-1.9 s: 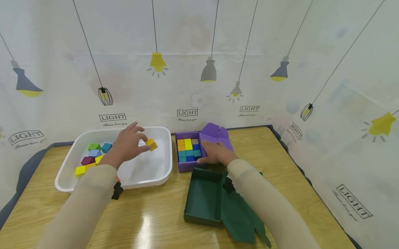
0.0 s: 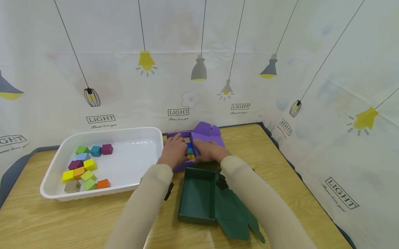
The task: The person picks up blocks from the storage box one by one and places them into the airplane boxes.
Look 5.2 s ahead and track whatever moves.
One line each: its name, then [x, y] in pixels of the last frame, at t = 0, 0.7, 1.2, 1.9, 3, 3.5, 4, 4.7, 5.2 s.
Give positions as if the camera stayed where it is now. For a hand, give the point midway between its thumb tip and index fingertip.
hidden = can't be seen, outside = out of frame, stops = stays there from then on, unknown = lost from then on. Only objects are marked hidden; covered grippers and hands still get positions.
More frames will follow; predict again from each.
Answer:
purple cardboard box: [192, 148] [192, 148] [192, 148] [196, 147] [206, 144] [211, 141] [223, 138] [241, 134] [241, 134]
left hand: [188, 155] [116, 155] [68, 171] [66, 170] [74, 173] stops
right hand: [193, 148] [193, 149] [188, 146] [194, 146] [184, 154] [190, 149] [203, 145] [224, 141] [211, 144]

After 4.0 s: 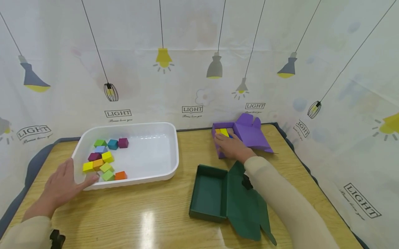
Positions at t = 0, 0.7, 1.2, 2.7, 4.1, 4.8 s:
purple cardboard box: [236, 138] [255, 134] stops
dark green cardboard box: [224, 198] [224, 198] [224, 198] [212, 175] [201, 170] [199, 162]
left hand: [94, 165] [93, 165] [93, 165] [92, 164] [80, 170] [80, 170]
right hand: [216, 143] [237, 141] [225, 143] [190, 152] [197, 170] [194, 161]

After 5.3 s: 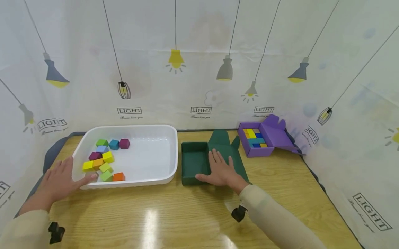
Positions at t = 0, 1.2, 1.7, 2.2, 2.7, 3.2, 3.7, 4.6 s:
magenta block: [125, 144] [125, 144] [128, 145] [128, 147] [127, 153] [143, 141] [183, 141] hidden
left hand: [91, 162] [131, 144] [129, 143] [129, 144] [129, 149] [145, 141] [183, 141] [192, 153]

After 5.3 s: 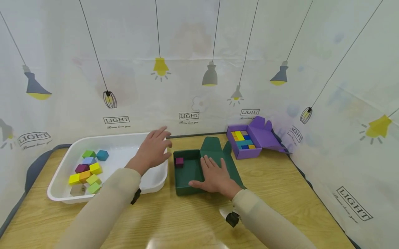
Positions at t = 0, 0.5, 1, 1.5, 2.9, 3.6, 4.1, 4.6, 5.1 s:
red-orange block: [109, 188] [109, 188] [109, 188] [107, 187] [181, 152] [186, 161] stops
left hand: [172, 150] [116, 169] [112, 186] [112, 186] [181, 151] [186, 159] [188, 158] [187, 156] [148, 152]

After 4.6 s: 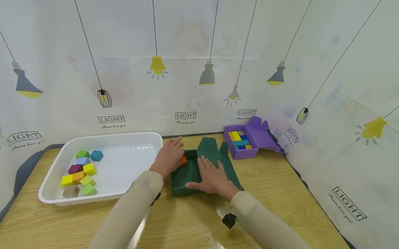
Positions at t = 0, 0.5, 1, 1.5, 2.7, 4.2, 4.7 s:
yellow-green block: [87, 181] [87, 181] [87, 181] [87, 181] [89, 180] [135, 154] [181, 155]
left hand: [184, 156] [144, 152] [97, 174] [91, 177] [95, 179] [138, 153] [182, 153]

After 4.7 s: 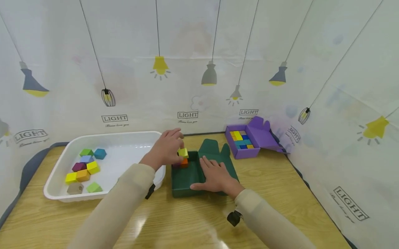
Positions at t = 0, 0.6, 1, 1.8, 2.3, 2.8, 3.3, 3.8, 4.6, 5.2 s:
yellow-green block: [183, 154] [192, 159] stops
bright yellow block: [93, 167] [93, 167] [93, 167] [93, 167] [93, 167] [93, 167] [93, 167] [94, 167] [98, 161] [143, 150]
left hand: [184, 152] [191, 158] [192, 158] [177, 151] [119, 155] [91, 171] [96, 169] [96, 168] [102, 163] [143, 151]

